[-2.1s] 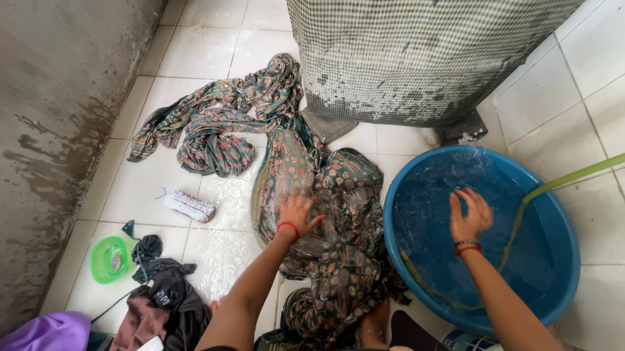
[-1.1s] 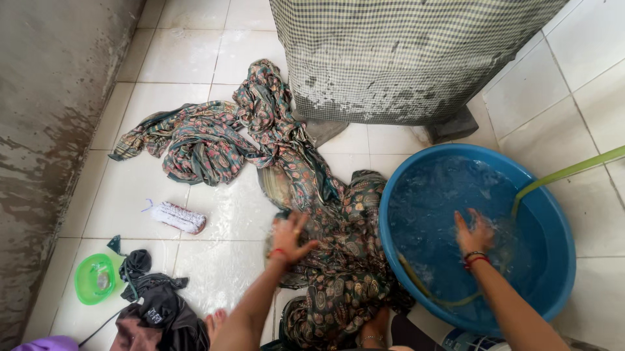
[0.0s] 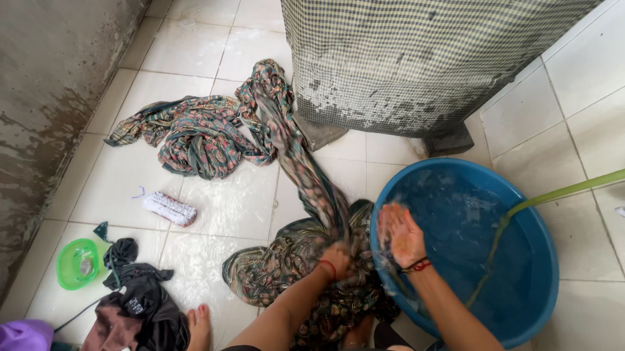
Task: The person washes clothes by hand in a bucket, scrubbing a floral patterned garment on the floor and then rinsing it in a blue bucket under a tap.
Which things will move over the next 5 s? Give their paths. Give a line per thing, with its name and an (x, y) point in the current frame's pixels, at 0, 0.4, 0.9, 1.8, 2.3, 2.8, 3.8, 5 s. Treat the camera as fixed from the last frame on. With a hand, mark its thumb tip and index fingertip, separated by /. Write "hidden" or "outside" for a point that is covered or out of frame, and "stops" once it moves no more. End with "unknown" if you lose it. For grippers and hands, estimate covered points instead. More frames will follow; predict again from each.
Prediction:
dark green floral garment: (314, 200) (316, 217) (310, 226) (309, 241) (309, 249) (306, 250) (308, 238) (306, 245)
left hand: (358, 268)/(351, 252) (340, 252)/(337, 243) (353, 282)/(350, 263) (353, 269)/(346, 262) (366, 255)/(358, 232) (364, 263)/(362, 249) (311, 255)/(306, 234) (333, 224)/(320, 202)
right hand: (409, 209)/(396, 206) (427, 207)/(425, 205) (410, 207)/(396, 206) (394, 205)/(380, 203) (442, 217)/(441, 218) (392, 221)/(384, 215) (407, 230)/(394, 223) (405, 196)/(395, 192)

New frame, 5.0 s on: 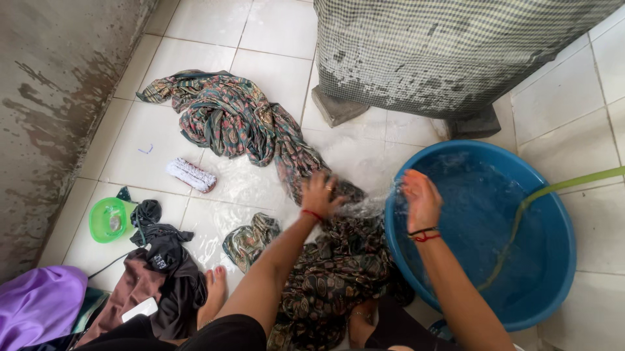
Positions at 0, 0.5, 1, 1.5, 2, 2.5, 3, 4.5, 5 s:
dark green floral garment: (317, 219) (337, 213) (330, 216) (330, 215) (331, 229) (327, 227) (306, 227) (305, 210) (302, 200)
left hand: (347, 202)/(335, 178) (370, 238)/(367, 225) (353, 202)/(343, 184) (365, 239)/(356, 233) (362, 223)/(351, 196) (366, 236)/(358, 224) (305, 207)/(299, 187) (206, 135)/(201, 137) (153, 69)/(142, 58)
right hand: (426, 179)/(415, 174) (421, 204)/(409, 197) (463, 196)/(462, 196) (418, 183)/(407, 180) (449, 201)/(450, 201) (401, 191)/(387, 188) (323, 228)/(326, 208) (346, 226)/(328, 198) (359, 222)/(356, 203)

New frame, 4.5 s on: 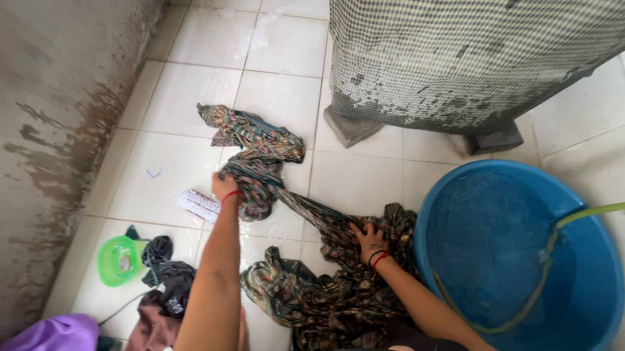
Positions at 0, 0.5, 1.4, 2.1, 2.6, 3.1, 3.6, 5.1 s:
dark green floral garment: (332, 239) (330, 231) (335, 219) (340, 228) (350, 229) (343, 228) (347, 237) (346, 242)
left hand: (227, 167)/(221, 170) (173, 108)/(162, 98) (268, 121)/(234, 92) (384, 251)/(378, 232) (388, 248)/(373, 232) (394, 244)/(384, 240) (404, 255)/(388, 223) (406, 256)/(395, 239)
right hand: (375, 253)/(354, 224) (389, 249)/(384, 228) (410, 167)/(420, 147) (469, 208)/(451, 194) (503, 226)/(517, 217) (455, 206)/(435, 197) (474, 230)/(484, 223) (448, 220)/(434, 211)

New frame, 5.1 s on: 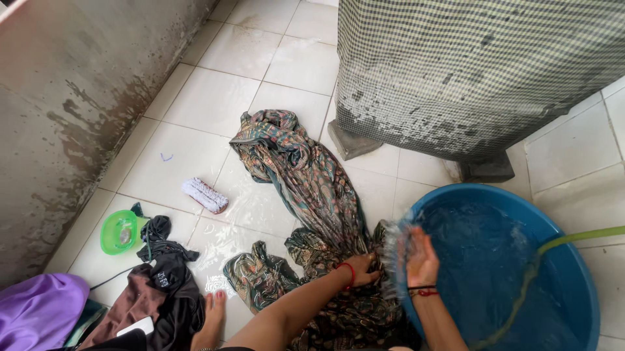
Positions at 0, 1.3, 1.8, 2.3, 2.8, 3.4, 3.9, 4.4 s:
dark green floral garment: (327, 249) (337, 252) (332, 248) (335, 259) (327, 243) (332, 245) (332, 263) (334, 257)
left hand: (382, 270)/(375, 253) (367, 233)/(357, 217) (375, 263)/(374, 260) (334, 213)/(331, 193) (282, 135)/(278, 140) (321, 183)/(318, 174) (359, 240)/(359, 234) (351, 233)/(343, 208)
right hand: (423, 237)/(413, 229) (458, 234)/(464, 230) (431, 226)/(423, 217) (387, 230)/(381, 224) (320, 281)/(331, 246) (445, 223)/(452, 219) (420, 211)/(407, 203) (461, 245)/(473, 244)

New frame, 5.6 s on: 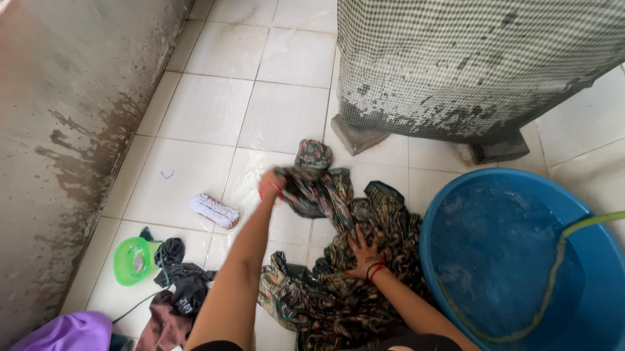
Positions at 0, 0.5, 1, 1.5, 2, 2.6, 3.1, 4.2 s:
dark green floral garment: (347, 253) (345, 242) (345, 255) (358, 247) (370, 239) (340, 238) (351, 242) (353, 245)
left hand: (282, 175)/(279, 167) (226, 84)/(204, 51) (279, 171)/(269, 169) (326, 165)/(322, 159) (330, 217)/(325, 209) (285, 235)/(283, 229) (397, 237)/(377, 222) (376, 245)/(366, 235)
right hand: (344, 274)/(348, 232) (346, 271)/(352, 230) (347, 229)/(352, 215) (411, 189)/(422, 177) (493, 211)/(483, 203) (516, 231)/(531, 229) (451, 215)/(437, 198) (509, 228)/(513, 234)

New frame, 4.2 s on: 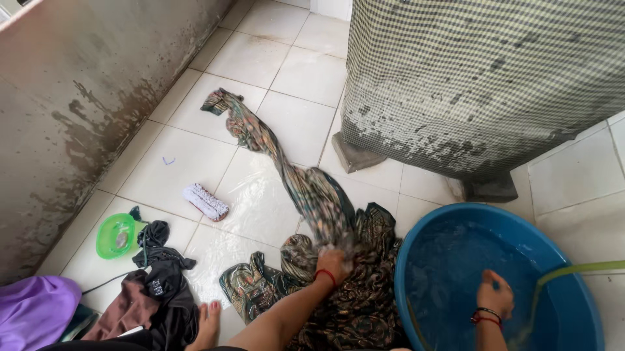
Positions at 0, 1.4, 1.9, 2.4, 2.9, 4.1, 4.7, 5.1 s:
dark green floral garment: (332, 258) (322, 289) (329, 291) (329, 290) (305, 287) (300, 276) (307, 263) (314, 247)
left hand: (354, 261)/(345, 251) (366, 272)/(360, 242) (369, 271)/(366, 260) (345, 245)/(336, 230) (253, 247)/(260, 249) (218, 238)/(212, 233) (229, 171)/(228, 173) (261, 197)/(246, 179)
right hand: (479, 257)/(484, 264) (414, 232)/(400, 222) (450, 257)/(440, 256) (353, 245)/(351, 237) (328, 261)/(337, 253) (357, 227)/(354, 217) (343, 176)/(344, 170) (436, 218)/(442, 210)

